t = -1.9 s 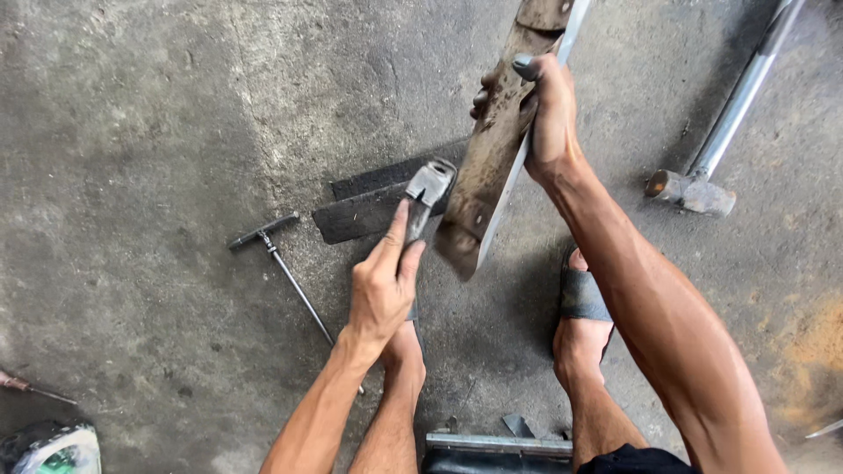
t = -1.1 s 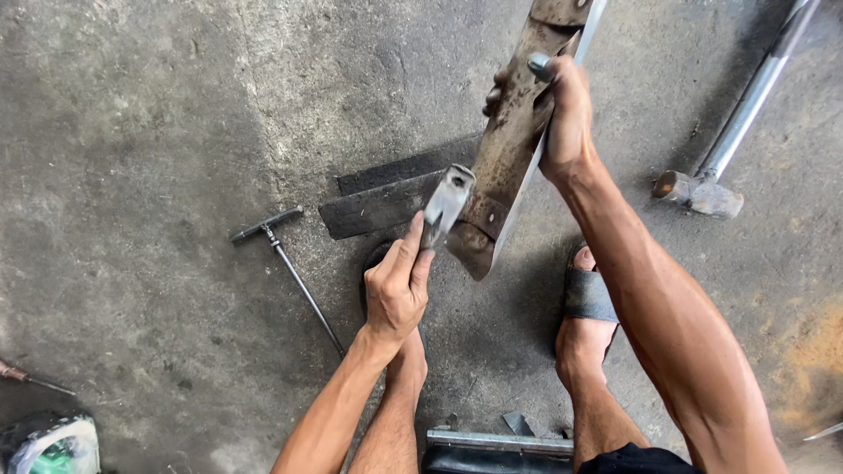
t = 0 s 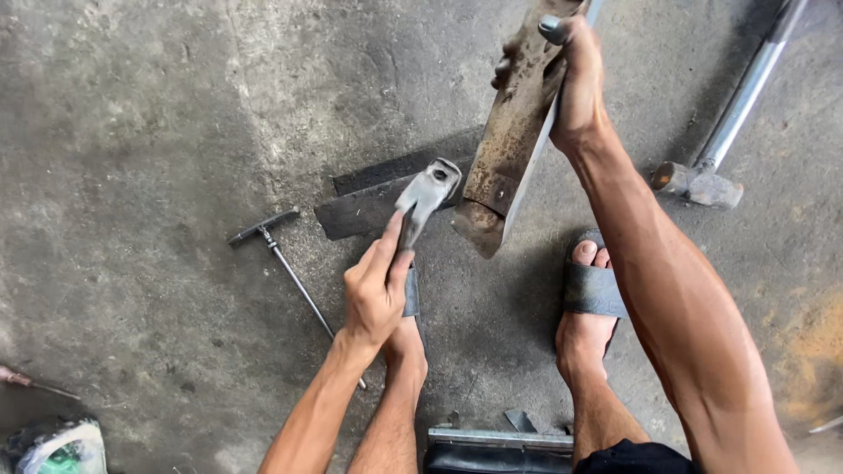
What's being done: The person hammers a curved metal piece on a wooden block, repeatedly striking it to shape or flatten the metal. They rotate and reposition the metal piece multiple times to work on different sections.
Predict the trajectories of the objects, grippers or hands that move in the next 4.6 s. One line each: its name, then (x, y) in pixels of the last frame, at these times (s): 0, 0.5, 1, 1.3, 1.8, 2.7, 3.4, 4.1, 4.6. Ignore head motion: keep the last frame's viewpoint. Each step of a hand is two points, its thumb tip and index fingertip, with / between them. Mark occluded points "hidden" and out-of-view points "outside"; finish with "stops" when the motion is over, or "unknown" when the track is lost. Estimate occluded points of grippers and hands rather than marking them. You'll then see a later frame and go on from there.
curved metal exhaust heat shield: (533, 76) (531, 71) (528, 75) (528, 73) (528, 68) (517, 89) (523, 88) (530, 86) (538, 78)
steel claw hammer: (416, 219) (425, 275) (416, 339) (417, 255) (405, 295) (431, 223) (416, 308) (417, 250) (419, 286)
left hand: (411, 259)/(398, 224) (414, 288)/(397, 261) (412, 299)/(408, 280) (406, 285)/(398, 249) (407, 294)/(391, 253) (425, 257)/(416, 226) (407, 324)/(403, 261) (420, 282)/(400, 251) (416, 297)/(400, 252)
right hand: (558, 29)/(518, 44) (552, 26)/(508, 47) (546, 24)/(506, 47) (543, 24)/(503, 44) (547, 20)/(507, 38) (527, 40)/(487, 61) (535, 40)/(493, 63) (546, 39)/(504, 56) (560, 32)/(511, 50)

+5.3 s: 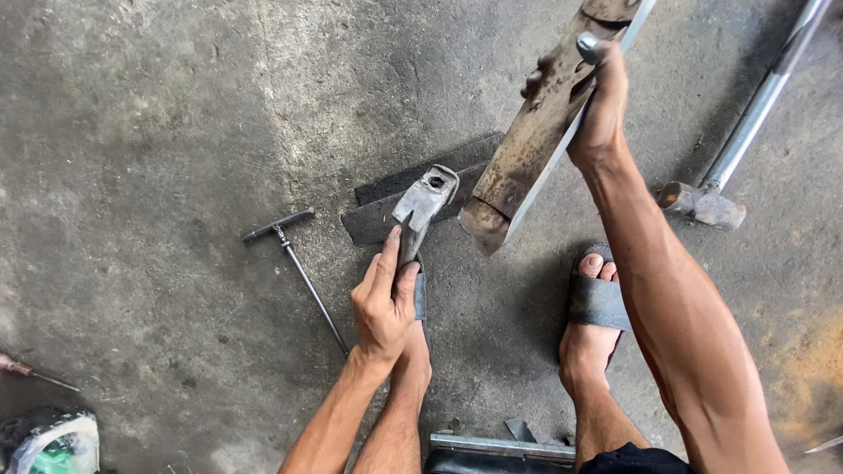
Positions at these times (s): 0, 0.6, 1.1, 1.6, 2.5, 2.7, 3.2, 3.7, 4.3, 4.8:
curved metal exhaust heat shield: (561, 92) (568, 90) (564, 87) (560, 85) (605, 82) (708, 113) (770, 181) (690, 165) (593, 74) (405, 260)
steel claw hammer: (415, 224) (436, 251) (447, 230) (432, 213) (387, 238) (334, 308) (332, 316) stops
left hand: (414, 268)/(396, 234) (428, 271)/(407, 243) (426, 264)/(410, 235) (427, 253)/(411, 222) (392, 276)/(379, 251) (345, 323)/(344, 321) (518, 365)/(504, 258) (503, 268)/(519, 240) (566, 387)/(528, 306) (349, 243)/(368, 237)
right hand: (594, 46)/(544, 61) (598, 39)/(547, 56) (594, 35)/(545, 52) (590, 33)/(547, 47) (650, 44)/(596, 37) (777, 100)/(726, 43) (762, 180)/(768, 164) (830, 141)/(706, 95) (554, 293)/(565, 187) (614, 214)/(521, 249)

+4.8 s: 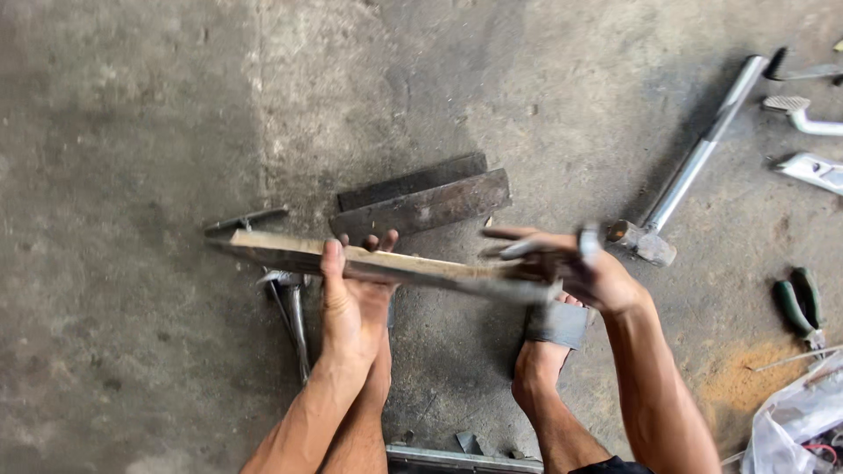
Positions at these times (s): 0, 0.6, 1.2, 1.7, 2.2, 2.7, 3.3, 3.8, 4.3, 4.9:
curved metal exhaust heat shield: (389, 266) (422, 242) (435, 235) (466, 232) (470, 231) (502, 208) (497, 214) (508, 207) (495, 217) (481, 223)
steel claw hammer: (295, 319) (295, 319) (294, 316) (298, 315) (283, 316) (473, 243) (478, 221) (481, 234) (476, 223) (475, 216)
left hand: (333, 246)/(350, 242) (371, 249)/(402, 248) (306, 327)/(281, 324) (315, 315)/(290, 308) (295, 329)/(282, 326) (439, 276)/(442, 235) (444, 258)/(448, 220) (447, 262)/(448, 226) (442, 255)/(447, 219) (439, 250)/(446, 215)
right hand: (582, 237)/(497, 264) (546, 173)/(528, 197) (545, 180)/(527, 187) (592, 166)/(564, 191) (586, 128)/(558, 156) (589, 124)/(564, 160) (591, 127)/(567, 167) (596, 131)/(562, 169) (591, 133)/(564, 169) (570, 141)/(538, 173)

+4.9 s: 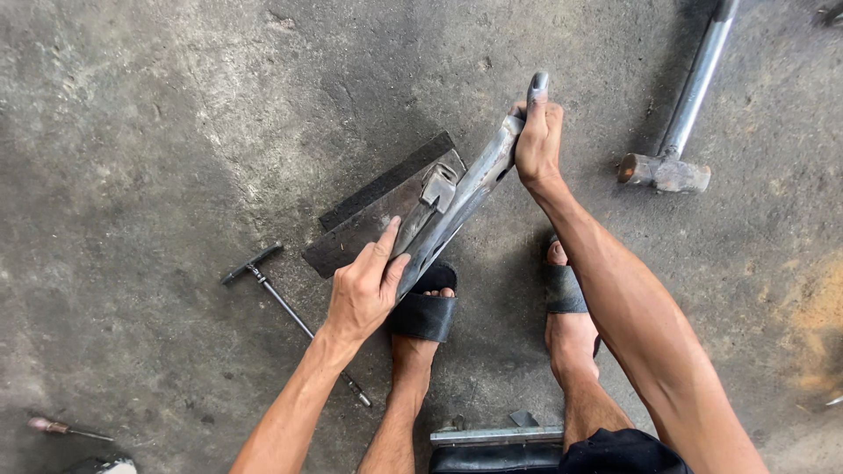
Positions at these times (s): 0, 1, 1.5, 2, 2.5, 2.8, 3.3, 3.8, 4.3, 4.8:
curved metal exhaust heat shield: (464, 204) (454, 217) (448, 222) (466, 202) (438, 235) (437, 240) (440, 232) (431, 241) stops
steel claw hammer: (420, 217) (425, 214) (423, 221) (430, 234) (416, 214) (429, 215) (438, 210) (441, 232) (435, 210) (449, 217)
left hand: (403, 257)/(399, 220) (410, 255)/(405, 216) (406, 260)/(402, 224) (409, 265)/(405, 228) (404, 255)/(397, 216) (411, 256)/(407, 218) (418, 251)/(415, 212) (418, 270)/(414, 233) (417, 251)/(415, 213) (420, 259)/(421, 221)
right hand: (535, 84)/(513, 131) (525, 104)/(503, 154) (526, 107)/(501, 155) (531, 98)/(506, 147) (502, 131)/(483, 176) (500, 131)/(480, 181) (502, 138)/(481, 181) (500, 135)/(480, 179) (498, 136)/(481, 178) (494, 134)/(481, 176)

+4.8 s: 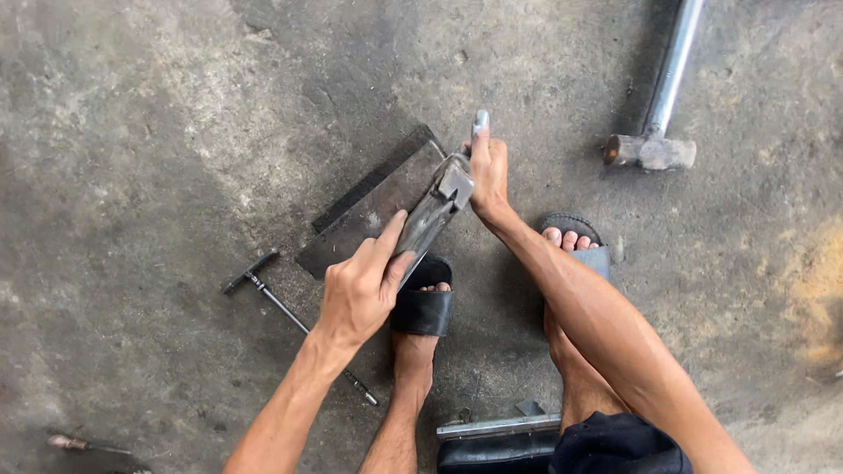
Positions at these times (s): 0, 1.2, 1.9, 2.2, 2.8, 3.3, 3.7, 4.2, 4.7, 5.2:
curved metal exhaust heat shield: (420, 246) (417, 249) (419, 237) (419, 236) (421, 240) (413, 251) (412, 250) (408, 266) (416, 241) (421, 239)
steel claw hammer: (432, 213) (415, 218) (411, 201) (410, 201) (422, 203) (425, 211) (421, 205) (417, 226) (406, 215) (362, 222)
left hand: (407, 256)/(405, 218) (397, 253)/(392, 214) (393, 247)/(386, 206) (391, 247)/(383, 207) (401, 245)/(396, 204) (404, 249)/(401, 213) (404, 241)/(399, 205) (397, 261)/(391, 223) (392, 255)/(386, 219) (389, 263)/(370, 247)
right hand: (476, 130)/(467, 172) (479, 127)/(464, 163) (478, 123)/(466, 164) (487, 115)/(464, 153) (481, 118)/(470, 159) (478, 116)/(462, 164) (478, 116)/(460, 158) (480, 115)/(461, 158) (481, 115)/(461, 157) (483, 121)/(470, 159)

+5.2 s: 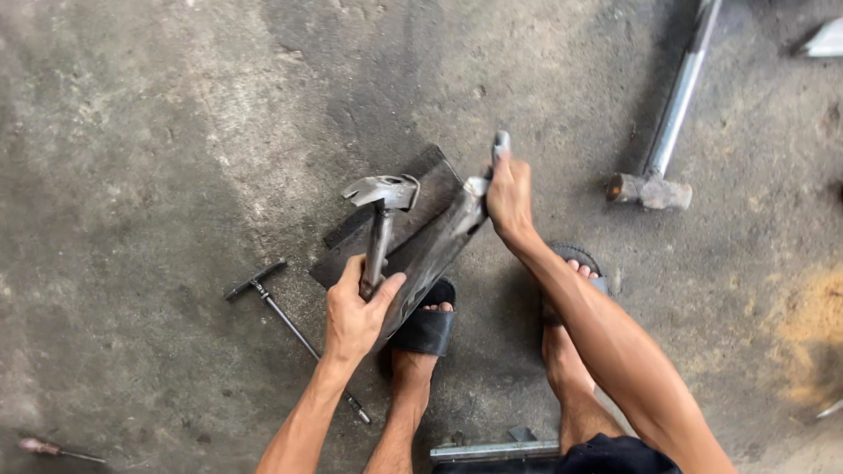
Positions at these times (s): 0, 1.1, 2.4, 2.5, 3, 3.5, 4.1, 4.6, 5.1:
curved metal exhaust heat shield: (432, 258) (476, 239) (554, 300) (565, 279) (547, 137) (549, 100) (567, 68) (574, 95) (579, 100)
steel claw hammer: (378, 237) (294, 281) (388, 158) (343, 162) (366, 219) (350, 275) (391, 244) (385, 329) (372, 327)
left hand: (401, 279)/(383, 262) (323, 303)/(320, 291) (394, 217)/(365, 205) (375, 214)/(344, 205) (398, 239)/(384, 238) (365, 309)/(355, 305) (389, 291)/(365, 252) (381, 354)/(370, 324) (309, 340)/(287, 350)
right hand: (500, 151)/(485, 185) (451, 223)/(461, 196) (577, 275)/(562, 285) (655, 174)/(624, 202) (627, 157)/(589, 27) (580, 94)/(549, 19) (589, 68)/(560, 1) (619, 81)/(553, 53) (630, 93)/(577, 58)

